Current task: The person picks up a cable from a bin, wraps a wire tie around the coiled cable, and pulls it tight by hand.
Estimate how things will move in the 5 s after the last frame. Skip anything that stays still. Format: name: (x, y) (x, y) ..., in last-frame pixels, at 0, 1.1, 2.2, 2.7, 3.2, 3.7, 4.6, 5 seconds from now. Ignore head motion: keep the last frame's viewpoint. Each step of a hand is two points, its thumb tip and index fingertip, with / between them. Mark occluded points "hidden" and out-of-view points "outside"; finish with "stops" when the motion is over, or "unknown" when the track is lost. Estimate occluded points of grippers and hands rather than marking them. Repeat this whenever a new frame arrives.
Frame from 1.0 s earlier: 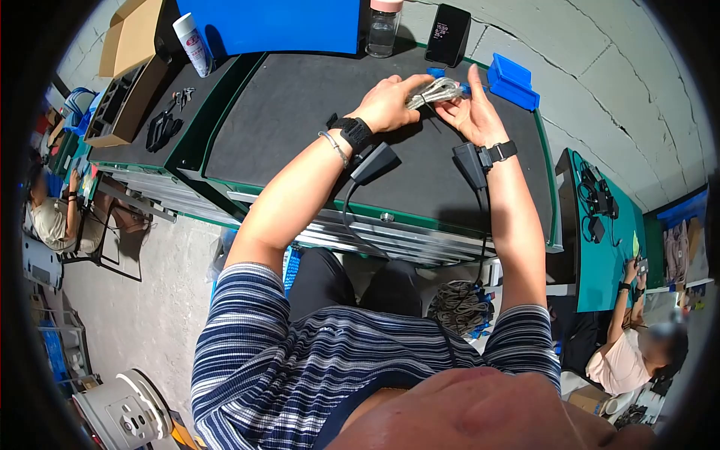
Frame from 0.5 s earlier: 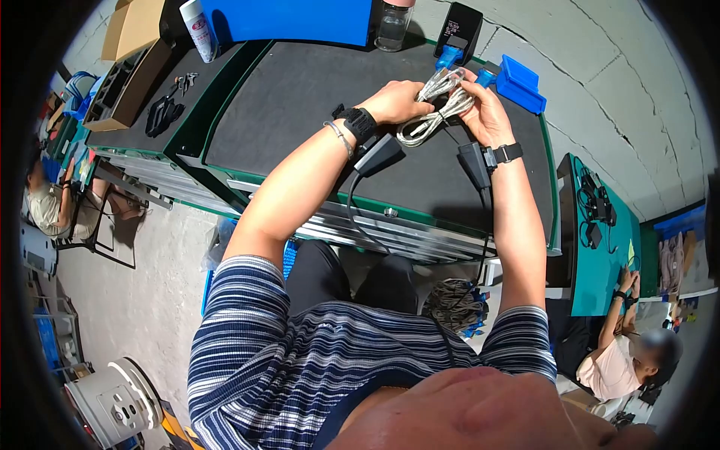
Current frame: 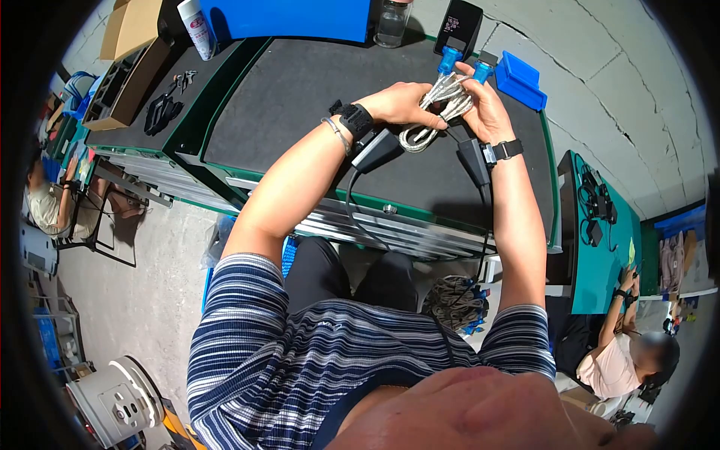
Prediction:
coiled silver cable with blue connectors: (440, 108) (448, 87) (432, 69) (434, 71) (433, 70) (444, 74) (438, 86) (438, 102)
left hand: (446, 120)/(435, 105) (441, 108)/(440, 91) (421, 94)/(414, 78) (424, 96)/(415, 78) (420, 92)/(415, 67) (444, 98)/(433, 62) (449, 103)/(445, 105) (449, 89)/(449, 106)
right hand: (464, 78)/(457, 66) (480, 63)/(459, 54) (440, 77)/(448, 60) (446, 75)/(451, 72) (453, 67)/(448, 77) (455, 71)/(450, 66) (457, 72)/(453, 62) (451, 73)/(444, 71)

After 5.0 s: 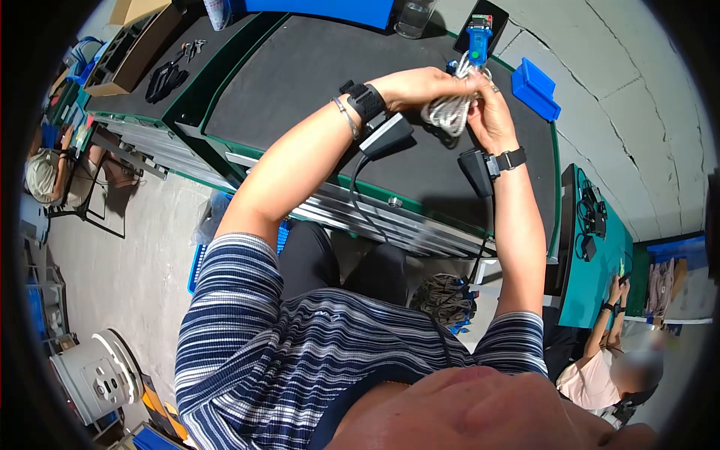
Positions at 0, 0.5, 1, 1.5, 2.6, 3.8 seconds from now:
coiled silver cable with blue connectors: (457, 99) (467, 90) (451, 91) (445, 92) (439, 101) (452, 82)
left hand: (472, 88)/(468, 104) (467, 63)/(477, 89) (467, 85)/(468, 99) (454, 67)/(459, 87) (455, 73)/(454, 95) (455, 94)/(447, 93)
right hand: (474, 71)/(467, 69) (493, 69)/(474, 58) (480, 66)/(482, 60) (432, 105)/(437, 93) (431, 110)/(444, 98) (470, 74)/(454, 89)

